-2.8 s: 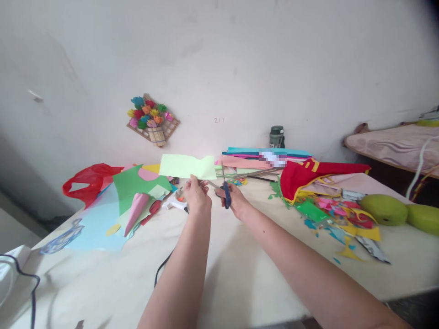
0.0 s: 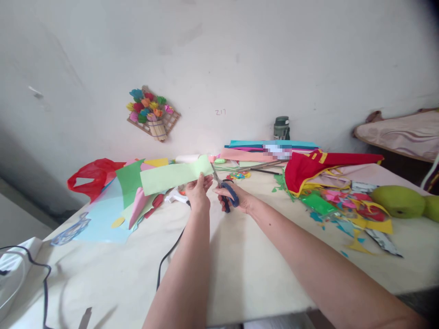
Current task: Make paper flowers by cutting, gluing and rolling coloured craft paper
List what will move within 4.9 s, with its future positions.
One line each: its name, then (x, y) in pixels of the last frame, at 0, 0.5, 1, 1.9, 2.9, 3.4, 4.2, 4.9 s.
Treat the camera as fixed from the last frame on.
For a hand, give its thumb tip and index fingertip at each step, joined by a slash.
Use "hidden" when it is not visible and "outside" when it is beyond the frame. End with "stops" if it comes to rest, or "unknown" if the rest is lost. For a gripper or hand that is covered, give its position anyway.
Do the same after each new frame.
light green paper strip: (177, 175) (178, 177) (180, 177) (176, 182) (172, 185) (179, 181) (176, 184) (183, 182)
large blue-handled scissors: (222, 186) (221, 191) (222, 191) (220, 192) (215, 192) stops
right hand: (213, 190)/(216, 192) (212, 193)/(217, 188) (213, 190)/(217, 187) (211, 196)/(216, 191) (210, 198)/(214, 188) (210, 196)/(215, 186) (211, 197)/(215, 194) (214, 196)/(217, 184)

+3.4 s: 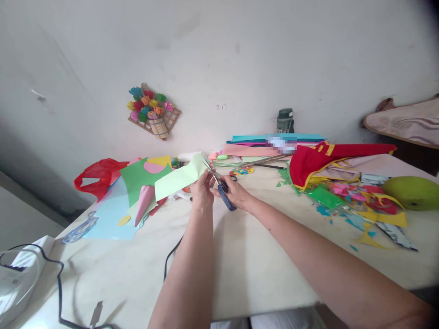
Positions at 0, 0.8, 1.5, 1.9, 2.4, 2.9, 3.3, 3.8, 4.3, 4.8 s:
light green paper strip: (181, 178) (179, 182) (186, 179) (187, 179) (188, 177) (189, 177) (190, 178) (182, 172) (194, 162) (192, 168)
large blue-handled scissors: (220, 186) (219, 189) (220, 186) (222, 185) (223, 184) (223, 185) (222, 188) (237, 171) (256, 178) (259, 178)
left hand: (208, 171)/(205, 167) (204, 171)/(203, 169) (206, 174)/(206, 169) (207, 174)/(209, 171) (209, 175)/(211, 171) (211, 178)/(211, 176) (211, 178)/(212, 174) (214, 173)/(214, 172) (225, 177)/(225, 178) (225, 176)/(224, 184)
right hand: (213, 192)/(217, 182) (214, 193)/(218, 190) (217, 192)/(219, 180) (221, 191)/(222, 181) (221, 191)/(223, 180) (219, 193)/(222, 179) (221, 192)/(222, 180) (237, 176)/(242, 166) (259, 180)/(262, 177) (262, 181)/(264, 176)

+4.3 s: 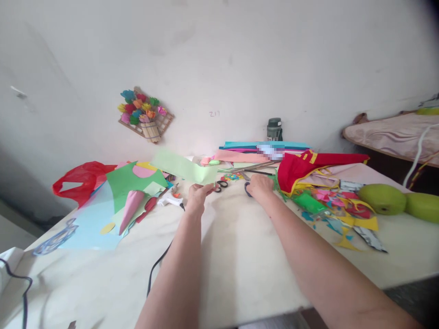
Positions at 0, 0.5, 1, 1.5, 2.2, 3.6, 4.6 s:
light green paper strip: (185, 167) (183, 173) (191, 173) (194, 171) (204, 166) (179, 162) (216, 171)
small black-handled scissors: (217, 185) (217, 185) (217, 185) (217, 185) (217, 185) (207, 188) hidden
left hand: (215, 183)/(216, 184) (216, 182)/(214, 190) (221, 184)/(219, 192) (214, 181)/(211, 193) (198, 176)/(201, 182) (189, 175)/(189, 180) (215, 185)/(216, 189)
right hand: (249, 185)/(252, 183) (252, 187)/(254, 182) (219, 181)/(222, 187) (219, 181)/(220, 188) (219, 181)/(221, 188) (214, 188)/(219, 197) unknown

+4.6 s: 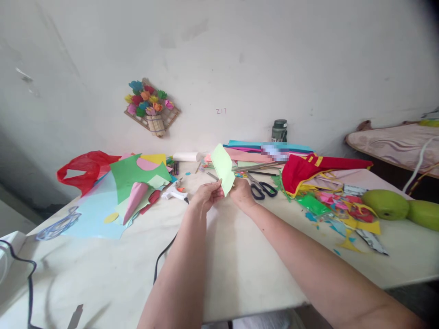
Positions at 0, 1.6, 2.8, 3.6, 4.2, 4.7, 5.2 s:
light green paper strip: (223, 167) (198, 163) (197, 163) (201, 163) stops
small black-handled scissors: hidden (222, 182) (229, 191) stops
left hand: (221, 181)/(222, 185) (201, 174)/(198, 177) stops

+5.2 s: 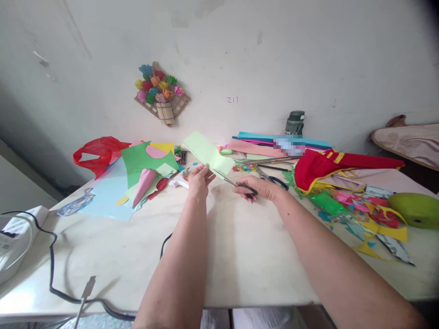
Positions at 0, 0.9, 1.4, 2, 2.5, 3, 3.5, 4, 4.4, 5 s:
light green paper strip: (209, 154) (222, 152) (207, 155) (213, 148) (198, 151) (209, 153) stops
small black-handled scissors: (235, 184) (233, 181) (222, 179) (227, 179) (249, 181) (241, 184) stops
left hand: (210, 164)/(206, 167) (223, 164)/(221, 163) (212, 165)/(210, 165) (215, 160)/(212, 161) (204, 160)/(199, 165) (211, 164)/(207, 168) stops
right hand: (233, 190)/(242, 193) (230, 184)/(236, 182) (235, 171)/(232, 172) (229, 183)/(230, 184) (249, 188)/(248, 188) (240, 190)/(246, 194) stops

